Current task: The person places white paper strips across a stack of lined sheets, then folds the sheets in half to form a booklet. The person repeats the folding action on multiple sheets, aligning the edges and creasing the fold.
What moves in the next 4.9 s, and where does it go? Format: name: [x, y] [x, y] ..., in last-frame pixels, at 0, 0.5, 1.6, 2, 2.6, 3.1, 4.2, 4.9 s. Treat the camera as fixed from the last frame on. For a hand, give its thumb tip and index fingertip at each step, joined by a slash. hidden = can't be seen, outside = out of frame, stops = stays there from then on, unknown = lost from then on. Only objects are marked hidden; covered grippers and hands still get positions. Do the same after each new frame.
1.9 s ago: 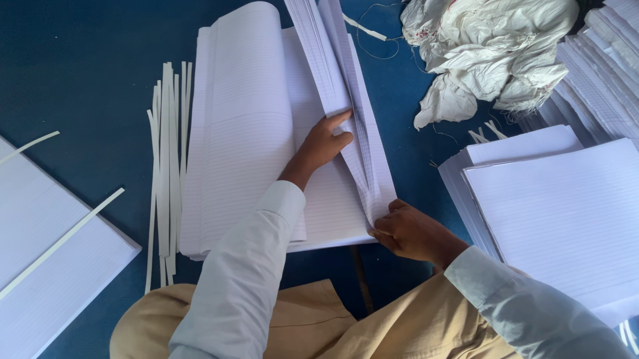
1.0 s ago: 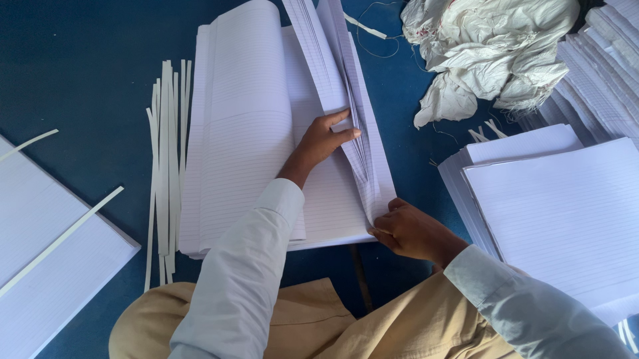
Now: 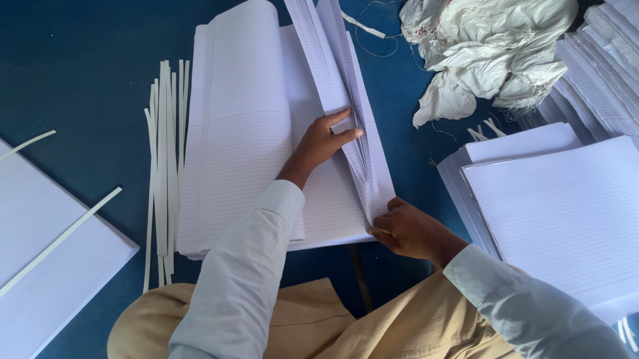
left hand: [362, 133]/[348, 110] [358, 135]/[349, 108] [362, 135]/[348, 108] [360, 136]/[348, 108] [355, 136]/[342, 94] [360, 134]/[351, 112] [360, 137]/[351, 110] [362, 133]/[354, 115]

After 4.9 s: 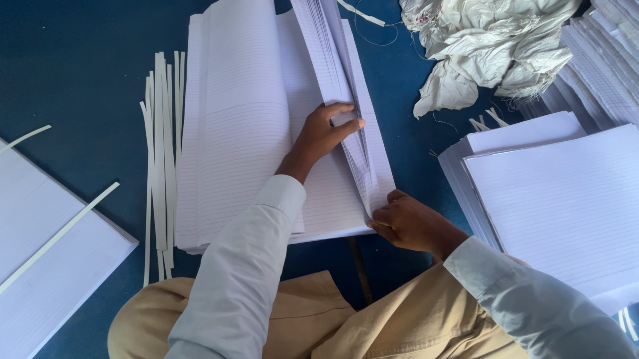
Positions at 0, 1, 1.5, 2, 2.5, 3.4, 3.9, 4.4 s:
bunch of lined paper sheets: [341, 95] [340, 90] [340, 95] [340, 95] [335, 91] [305, 122] [261, 121] [252, 124]
left hand: [361, 125]/[353, 107] [358, 130]/[348, 95] [363, 126]/[353, 111] [362, 128]/[354, 111] [368, 121]/[352, 114] [303, 108]/[305, 93] [235, 120]/[241, 99] [222, 130]/[217, 116]
right hand: [369, 228]/[385, 230] [371, 227]/[386, 230] [370, 227]/[383, 230] [369, 228]/[384, 230] [371, 228]/[384, 231] [335, 199]/[350, 210] [289, 191]/[302, 163] [265, 195]/[267, 159]

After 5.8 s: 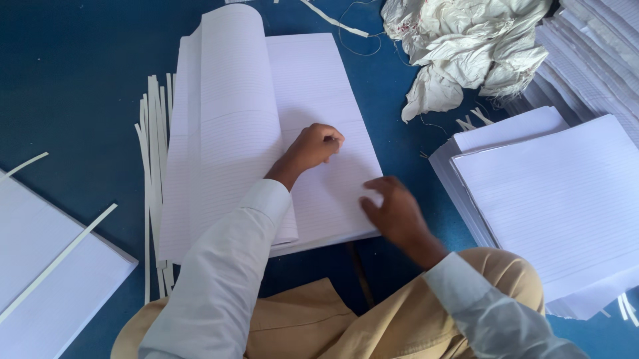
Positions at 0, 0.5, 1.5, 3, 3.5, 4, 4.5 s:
bunch of lined paper sheets: [319, 115] [319, 115] [326, 120] [342, 117] stops
left hand: [337, 143]/[342, 146] [336, 143]/[341, 145] [339, 145]/[342, 144] [323, 105]/[319, 116] [308, 102]/[310, 114] [304, 103]/[313, 116] [335, 114]/[326, 120]
right hand: [364, 201]/[367, 186] [379, 198]/[389, 193] [386, 197]/[389, 211] [366, 225]/[381, 231] [372, 229]/[387, 234] stops

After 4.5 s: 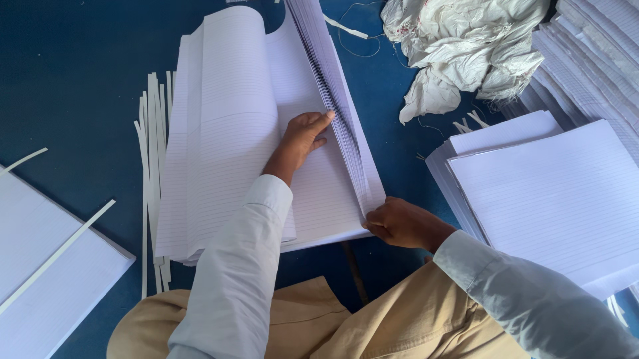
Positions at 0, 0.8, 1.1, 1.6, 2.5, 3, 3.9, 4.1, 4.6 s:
left hand: [333, 112]/[324, 117] [333, 118]/[328, 118] [330, 122]/[320, 111] [327, 116]/[329, 113] [333, 122]/[329, 109] [327, 120]/[329, 110] [340, 124]/[329, 110] [341, 124]/[327, 111] [331, 126]/[326, 90]

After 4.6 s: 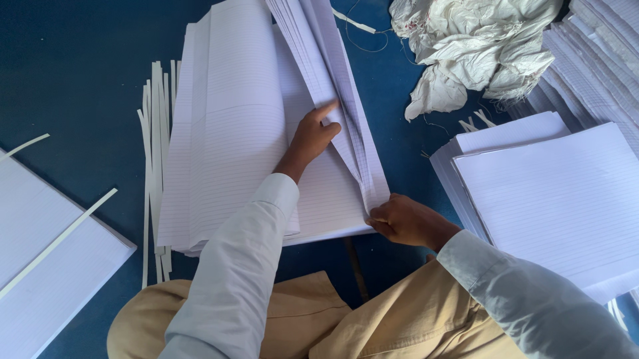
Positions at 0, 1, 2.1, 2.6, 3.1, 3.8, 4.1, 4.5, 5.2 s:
left hand: [339, 122]/[335, 86] [340, 128]/[326, 89] [349, 128]/[343, 110] [340, 130]/[331, 90] [357, 127]/[339, 109] [349, 131]/[337, 108] [342, 131]/[333, 89] [354, 127]/[341, 110] [352, 131]/[344, 110]

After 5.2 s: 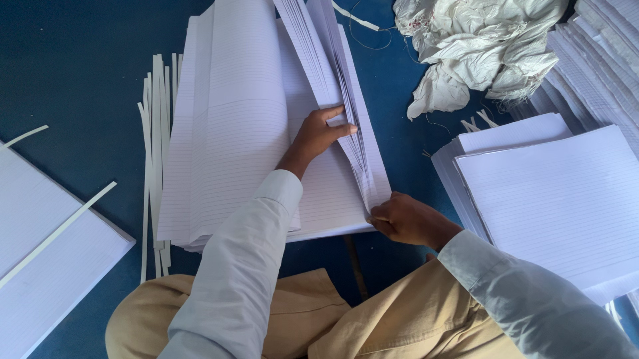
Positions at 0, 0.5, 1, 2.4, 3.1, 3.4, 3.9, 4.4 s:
bunch of lined paper sheets: [338, 99] [342, 99] [339, 97] [338, 97] [339, 96] [337, 95] [321, 108] [290, 126]
left hand: [355, 130]/[347, 108] [349, 130]/[338, 87] [359, 128]/[345, 107] [358, 129]/[346, 108] [357, 130]/[350, 119] [362, 121]/[349, 119] [332, 115]/[324, 106] [285, 110]/[278, 102]
right hand: [369, 223]/[384, 229] [370, 222]/[384, 227] [368, 223]/[382, 228] [369, 222]/[383, 227] [370, 223]/[384, 227] [370, 223]/[383, 226] [335, 225]/[356, 228] [319, 200]/[327, 212]

